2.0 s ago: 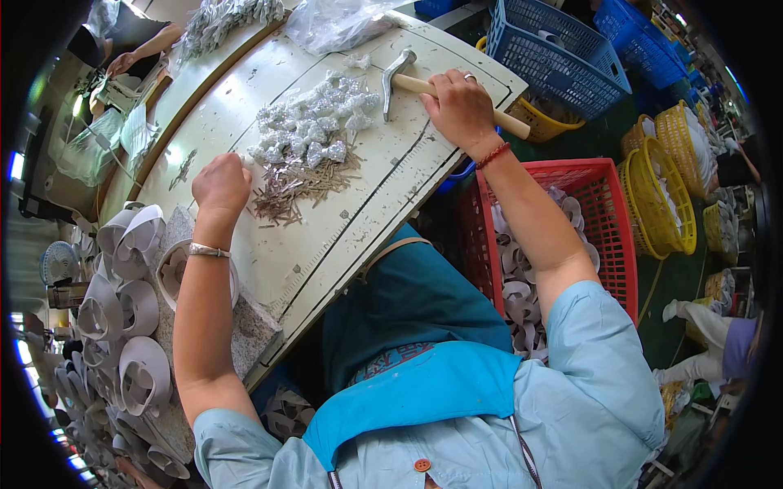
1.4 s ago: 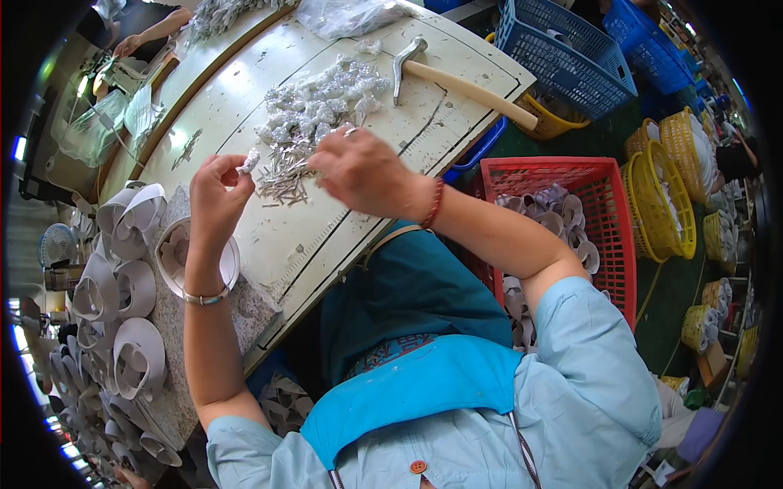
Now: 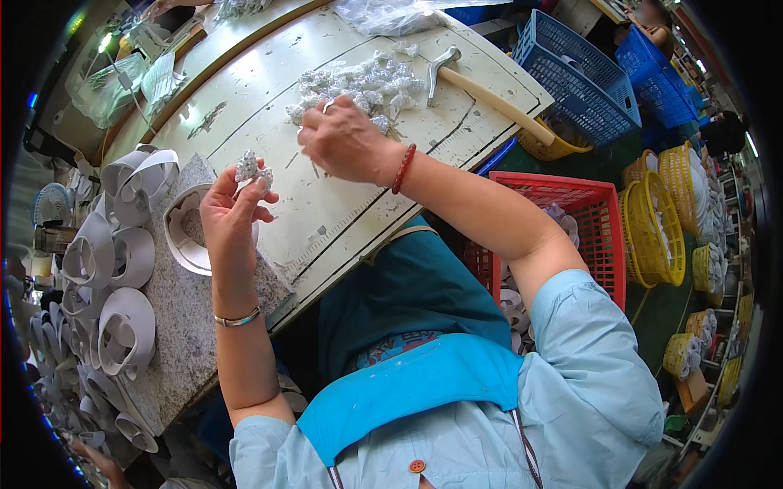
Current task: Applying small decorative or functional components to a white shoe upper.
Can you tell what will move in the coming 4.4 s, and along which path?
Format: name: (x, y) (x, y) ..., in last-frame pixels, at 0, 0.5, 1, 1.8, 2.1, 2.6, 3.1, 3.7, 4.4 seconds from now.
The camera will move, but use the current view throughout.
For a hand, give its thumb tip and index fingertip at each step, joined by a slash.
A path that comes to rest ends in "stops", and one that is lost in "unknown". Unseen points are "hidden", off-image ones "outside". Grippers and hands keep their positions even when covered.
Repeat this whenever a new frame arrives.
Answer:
silver sparkly bow: (252, 169) (251, 161) (278, 142) (307, 153) (269, 196) (288, 189) (277, 199) (277, 206) (279, 209)
thin metal fastener pin: hidden hidden hidden hidden hidden (339, 120) (293, 194) (297, 202) (297, 204)
left hand: (262, 178)/(260, 162) (258, 171)/(257, 153) (288, 151)/(287, 144) (314, 165)/(317, 163) (270, 203)/(287, 190) (281, 195)/(298, 182) (270, 204)/(283, 193) (260, 210)/(277, 200) (265, 217)/(282, 203)
right hand: (313, 148)/(318, 146) (331, 151)/(320, 140) (342, 147)/(324, 132) (356, 117)/(352, 113) (333, 124)/(332, 123) (340, 120)/(341, 117) (300, 195)/(302, 197) (301, 204)/(308, 209) (299, 208)/(308, 211)

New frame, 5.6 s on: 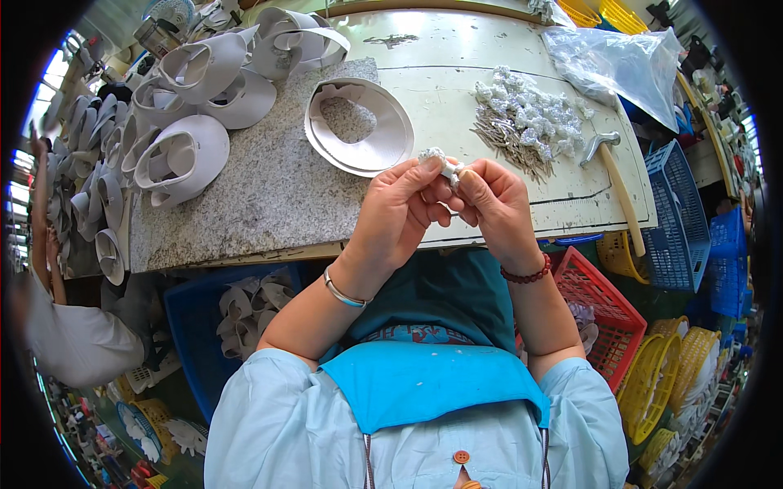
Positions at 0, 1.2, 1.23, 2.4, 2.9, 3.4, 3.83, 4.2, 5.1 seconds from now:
silver sparkly bow: (443, 166) (457, 183) (458, 183) (471, 179) (482, 176) (484, 181) (478, 186) (471, 187) (487, 147)
white shoe upper: (358, 127) (358, 127) (358, 127) (358, 127) (358, 127) (356, 128) (359, 131) (355, 132) (414, 161)
left hand: (425, 157)/(450, 164) (453, 190)/(462, 169) (453, 190)/(462, 168) (464, 192)/(464, 172) (441, 177)/(433, 156) (410, 171)/(384, 151) (404, 168)/(388, 142) (394, 165)/(389, 156) (417, 147)/(432, 99)
right hand: (464, 172)/(456, 188) (466, 177)/(466, 188) (468, 176)/(467, 187) (478, 178)/(479, 193) (485, 178)/(484, 186) (490, 184)/(486, 189) (485, 189)/(480, 191) (480, 188)/(475, 191) (488, 156)/(487, 136)

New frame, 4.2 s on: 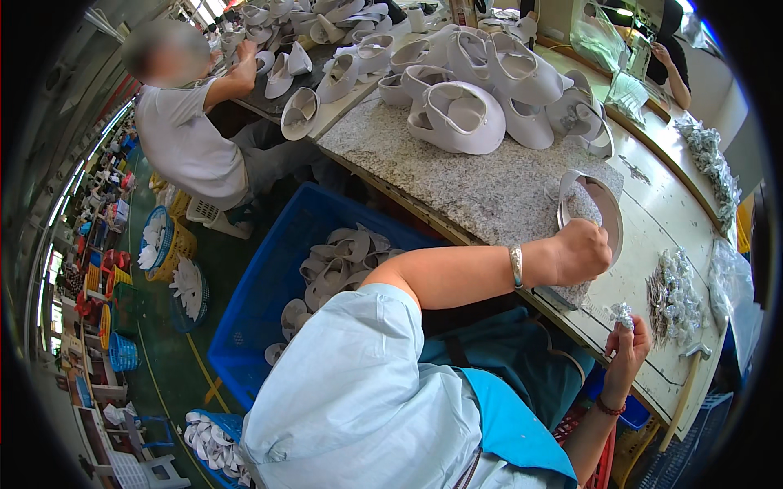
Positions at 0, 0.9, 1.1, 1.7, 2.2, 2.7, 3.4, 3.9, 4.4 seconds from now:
silver sparkly bow: (621, 317) (648, 298) (654, 306) (660, 327) (624, 306) (629, 309) (623, 301) (626, 315) (632, 312)
white shoe upper: (591, 220) (637, 275) (615, 307) (639, 296) (638, 305) (631, 312) (624, 317) stops
left hand: (590, 262)/(592, 253) (631, 265)/(664, 247) (651, 280)/(673, 259) (633, 286)/(647, 283) (625, 293)/(659, 281) (620, 312)/(640, 301) (621, 304)/(623, 298) stops
right hand: (626, 321)/(621, 321) (645, 304)/(653, 291) (650, 317)/(664, 302) (650, 318)/(673, 313) (626, 315)/(634, 317) (626, 318)/(637, 318) (628, 316)/(634, 313) (631, 317)/(636, 314) (622, 320)/(641, 304)

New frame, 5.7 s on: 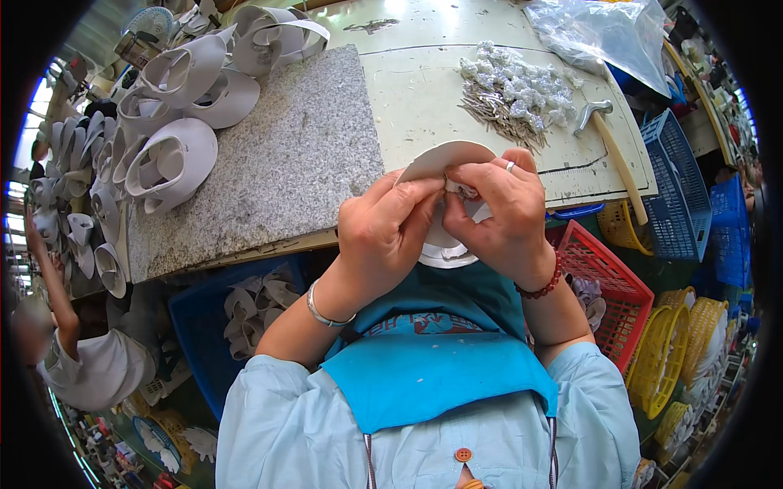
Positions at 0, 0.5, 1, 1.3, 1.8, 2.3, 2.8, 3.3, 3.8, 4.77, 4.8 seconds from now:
silver sparkly bow: (460, 187) (473, 211) (471, 204) (474, 202) (469, 207) (466, 202) (453, 184) (451, 183) (449, 188) (461, 190) (461, 191)
white shoe upper: (445, 202) (450, 206) (454, 201) (459, 195) (468, 188) (466, 185) (451, 181) (454, 184) (453, 186) (458, 192) (458, 192)
left hand: (433, 198)/(439, 177) (431, 202)/(436, 184) (439, 211)/(445, 191) (438, 216)/(449, 193) (442, 218)/(452, 182) (439, 215)/(449, 185) (439, 192)/(444, 173) (442, 183)/(447, 172) (438, 183)/(445, 185) (448, 191)/(460, 168) (448, 190)/(459, 167)
right hand: (451, 195)/(457, 182) (471, 209)/(484, 215) (467, 196)/(482, 210) (463, 189)/(481, 205) (458, 185)/(475, 204) (458, 183)/(470, 195) (462, 195)/(463, 166) (460, 195)/(466, 186) (461, 195)/(464, 187) (470, 195)/(476, 180) (471, 194)/(475, 179)

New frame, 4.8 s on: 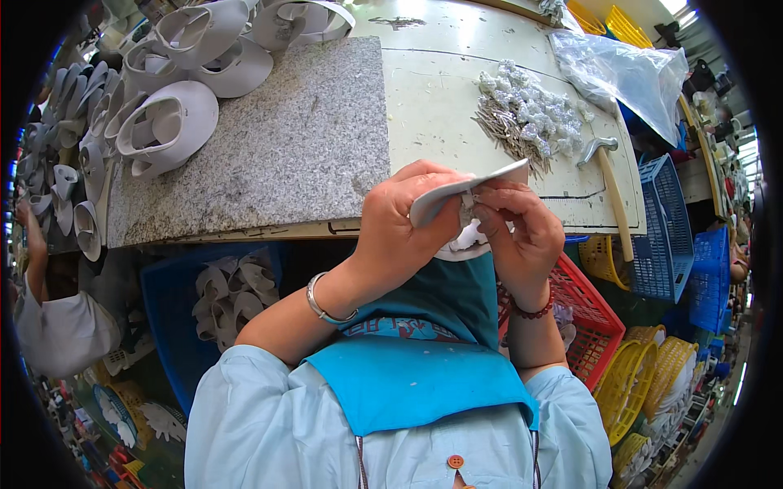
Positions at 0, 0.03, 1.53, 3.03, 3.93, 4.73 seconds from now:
wooden-handled hammer: (614, 192) (614, 192) (614, 192) (614, 192) (615, 196) (508, 180)
white shoe upper: (466, 205) (466, 206) (410, 152) (335, 159) (345, 161) (341, 161)
thin metal fastener pin: hidden hidden (426, 144) (343, 177) stops
left hand: (456, 202)/(473, 182) (456, 202)/(472, 181) (395, 201)/(425, 162) (333, 210)/(338, 184) (336, 212)/(345, 184) (329, 209)/(337, 183)
right hand: (476, 210)/(485, 197) (477, 209)/(485, 196) (441, 186)/(470, 180) (368, 201)/(357, 178) (593, 162)/(598, 143) (507, 186)/(498, 186)

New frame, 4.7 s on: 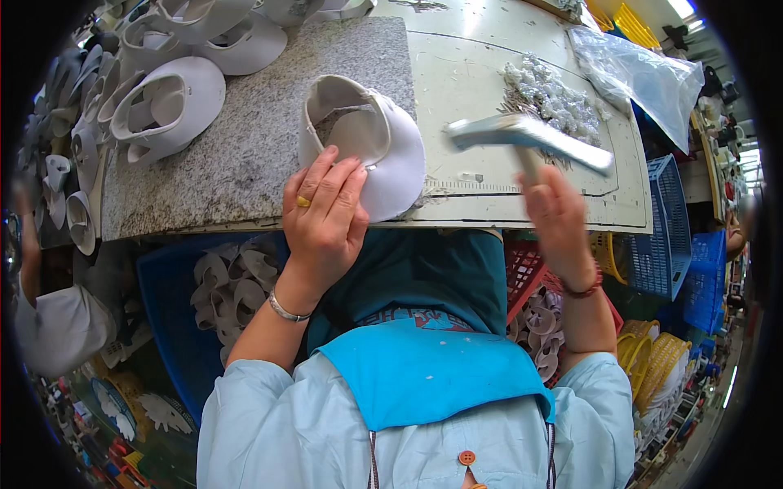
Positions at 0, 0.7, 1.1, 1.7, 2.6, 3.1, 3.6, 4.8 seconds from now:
wooden-handled hammer: (536, 177) (451, 180) (451, 175) (443, 188) (431, 167) (449, 156) (452, 171) (594, 156)
left hand: (349, 198)/(358, 171) (353, 201)/(363, 168) (356, 196)/(367, 164) (365, 197)/(363, 171) (364, 199)/(373, 167) (367, 199)/(374, 170) (365, 195)/(370, 170) (349, 197)/(359, 166)
right hand: (534, 183)/(523, 181) (451, 197)/(456, 178) (455, 188)/(462, 178) (437, 199)/(461, 183) (450, 182)/(474, 170) (462, 177)/(487, 172) (463, 186)/(476, 175) (584, 163)/(581, 162)

